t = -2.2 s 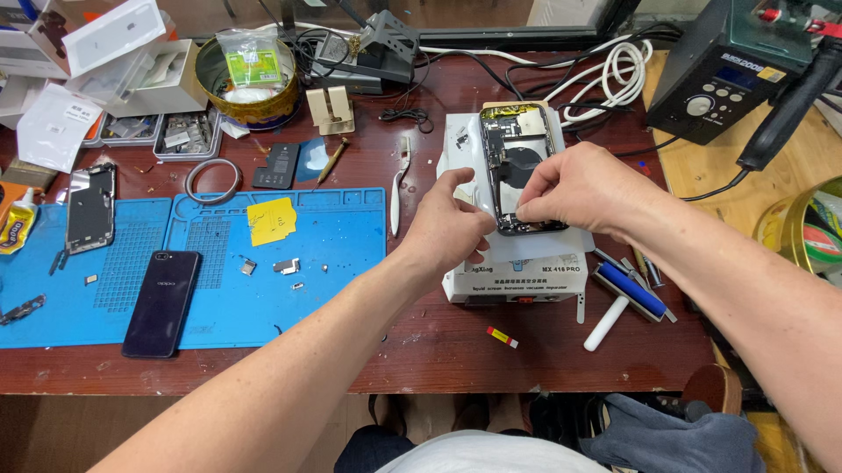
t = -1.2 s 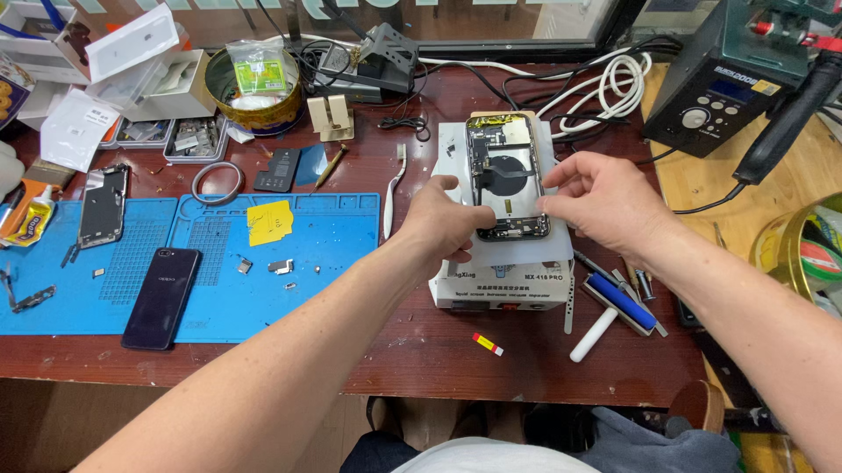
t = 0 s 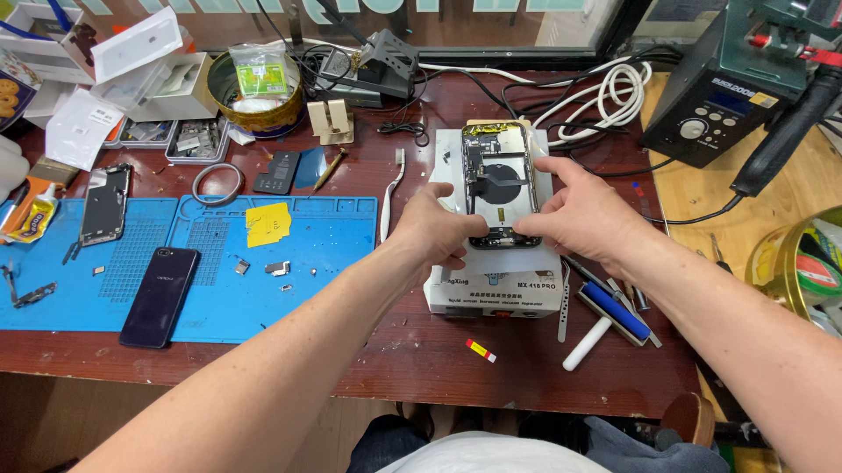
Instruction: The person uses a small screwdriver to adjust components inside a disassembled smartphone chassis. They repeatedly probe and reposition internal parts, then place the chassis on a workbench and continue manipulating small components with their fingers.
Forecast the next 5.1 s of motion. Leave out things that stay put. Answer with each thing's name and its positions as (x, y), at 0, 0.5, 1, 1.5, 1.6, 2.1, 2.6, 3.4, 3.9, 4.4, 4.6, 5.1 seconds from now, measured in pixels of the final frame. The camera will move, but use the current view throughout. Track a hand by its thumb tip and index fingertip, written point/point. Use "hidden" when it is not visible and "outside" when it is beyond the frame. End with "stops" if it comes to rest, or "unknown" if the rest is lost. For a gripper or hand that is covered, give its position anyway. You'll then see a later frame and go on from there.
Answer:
left hand: (484, 230)/(448, 190) (485, 227)/(448, 190) (473, 215)/(463, 188) (483, 229)/(489, 221) (484, 229)/(489, 222) (490, 226)/(490, 218) (482, 223)/(493, 219) (480, 221)/(491, 220) (480, 226)/(491, 223) stops
right hand: (517, 229)/(532, 167) (516, 235)/(530, 160) (535, 214)/(551, 159) (539, 219)/(545, 174) (537, 219)/(544, 174) (534, 230)/(523, 220) (534, 234)/(517, 223) (534, 237)/(517, 223) (534, 237)/(515, 227) (534, 239)/(518, 224) (534, 238)/(519, 224) (537, 246)/(509, 236)

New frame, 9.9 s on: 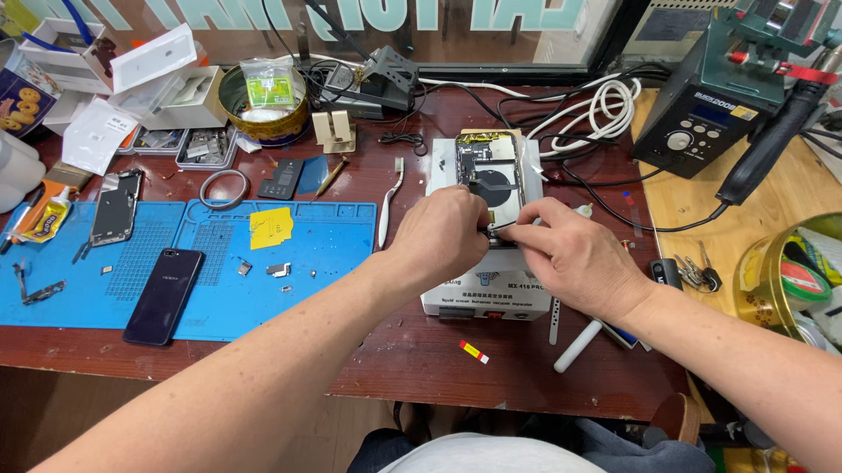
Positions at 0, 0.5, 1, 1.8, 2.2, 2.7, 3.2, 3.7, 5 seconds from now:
left hand: (470, 236)/(480, 227) (472, 237)/(482, 229) (474, 238)/(481, 227) (473, 239)/(482, 229) (469, 239)/(479, 232) (470, 236)/(482, 225) (470, 236)/(487, 217) (477, 229)/(486, 207) (478, 230)/(442, 196)
right hand: (528, 250)/(506, 235) (525, 243)/(505, 229) (525, 244)/(505, 229) (526, 251)/(501, 237) (524, 253)/(503, 240) (514, 240)/(506, 225) (514, 226)/(508, 220) (512, 226)/(511, 218) (513, 227)/(505, 224)

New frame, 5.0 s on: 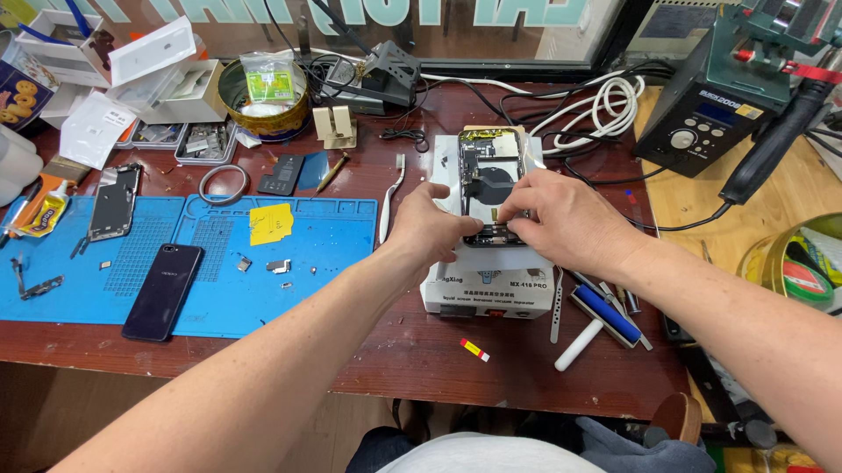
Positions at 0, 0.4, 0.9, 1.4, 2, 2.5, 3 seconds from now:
left hand: (480, 228)/(445, 193) (479, 227)/(445, 195) (463, 219)/(449, 198) (465, 232)/(446, 199) (464, 233)/(447, 203) (468, 229)/(453, 201) (455, 224)/(442, 189)
right hand: (515, 225)/(508, 222) (517, 222)/(512, 215) (499, 226)/(494, 217) (492, 232)/(489, 225) (491, 233)/(491, 227) (490, 234)/(490, 218) (490, 232)/(484, 218)

